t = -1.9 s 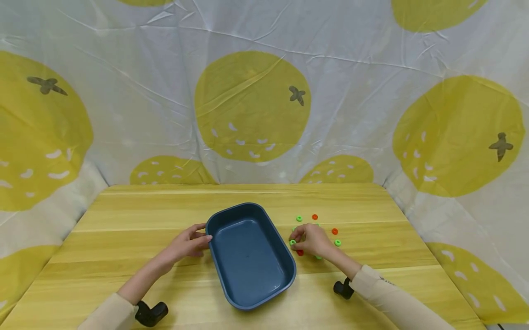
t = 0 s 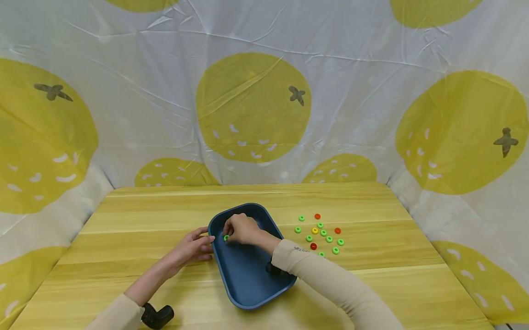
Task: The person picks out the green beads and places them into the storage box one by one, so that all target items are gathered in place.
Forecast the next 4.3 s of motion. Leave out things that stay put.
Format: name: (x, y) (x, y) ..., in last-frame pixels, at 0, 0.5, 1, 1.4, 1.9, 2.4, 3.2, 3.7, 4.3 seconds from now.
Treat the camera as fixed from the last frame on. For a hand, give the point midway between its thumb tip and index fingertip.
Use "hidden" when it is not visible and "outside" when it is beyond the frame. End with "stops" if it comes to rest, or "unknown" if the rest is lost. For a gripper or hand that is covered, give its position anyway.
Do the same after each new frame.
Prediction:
green ring bead: (298, 229) (298, 229) (298, 229) (298, 229) (298, 229) (297, 228) (281, 207) (240, 208) (232, 230)
right hand: (218, 240) (218, 223) (248, 199) (286, 216) (292, 228) (290, 231) (274, 209) (233, 210) (225, 232)

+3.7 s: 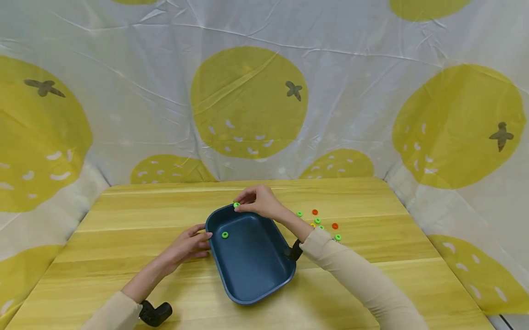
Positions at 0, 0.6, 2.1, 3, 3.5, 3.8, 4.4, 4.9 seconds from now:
green ring bead: (236, 204) (229, 226) (233, 233) stops
green ring bead: (299, 214) (299, 214) (299, 214) (299, 214) (299, 214) (298, 214) (297, 205) (278, 195)
right hand: (230, 207) (222, 228) (236, 199) (286, 208) (290, 213) (291, 215) (290, 206) (272, 195)

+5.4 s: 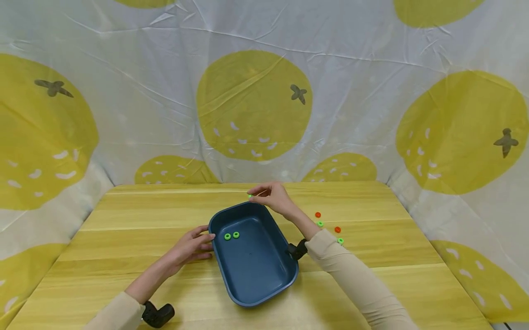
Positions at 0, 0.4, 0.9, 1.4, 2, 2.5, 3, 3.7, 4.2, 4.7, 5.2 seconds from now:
green ring bead: (250, 195) (242, 206) (242, 225) (243, 231) stops
right hand: (243, 197) (235, 206) (232, 226) (232, 232) (231, 229) (225, 219) (230, 211) (259, 199) (280, 207) (295, 225) (300, 236)

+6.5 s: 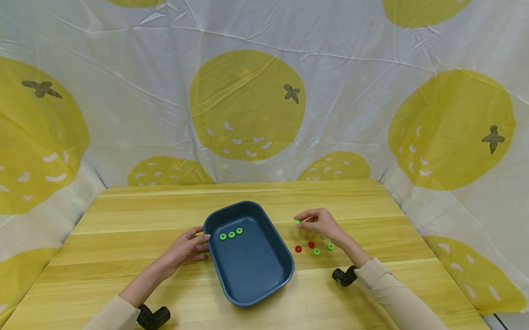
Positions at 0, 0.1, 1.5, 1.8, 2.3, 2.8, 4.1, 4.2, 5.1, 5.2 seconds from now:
green ring bead: (297, 222) (297, 221) (253, 214) (250, 212) (237, 212) (234, 221) (233, 228) stops
right hand: (292, 223) (291, 222) (247, 214) (243, 213) (230, 214) (225, 223) (220, 225) (219, 224) (229, 206) (233, 205)

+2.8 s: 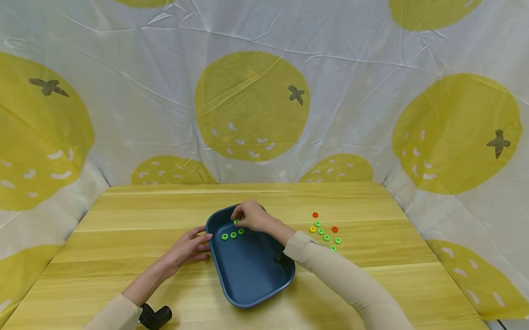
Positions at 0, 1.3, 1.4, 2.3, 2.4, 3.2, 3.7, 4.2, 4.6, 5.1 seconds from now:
right hand: (228, 223) (223, 225) (221, 224) (232, 207) (236, 205) (273, 204) (297, 212) (309, 219) (309, 225) (309, 225)

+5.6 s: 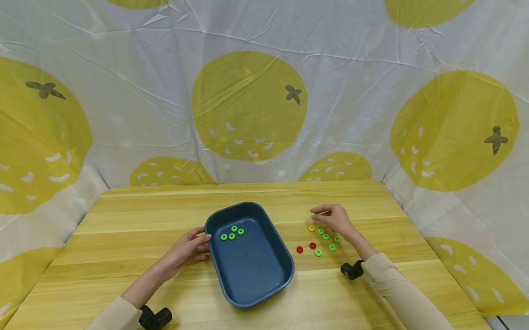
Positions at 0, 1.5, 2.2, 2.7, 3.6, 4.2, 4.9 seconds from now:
green ring bead: (313, 215) (264, 205) (237, 212) (228, 228) (227, 244) stops
right hand: (307, 215) (258, 204) (231, 212) (220, 229) (217, 245) (214, 230) (227, 207)

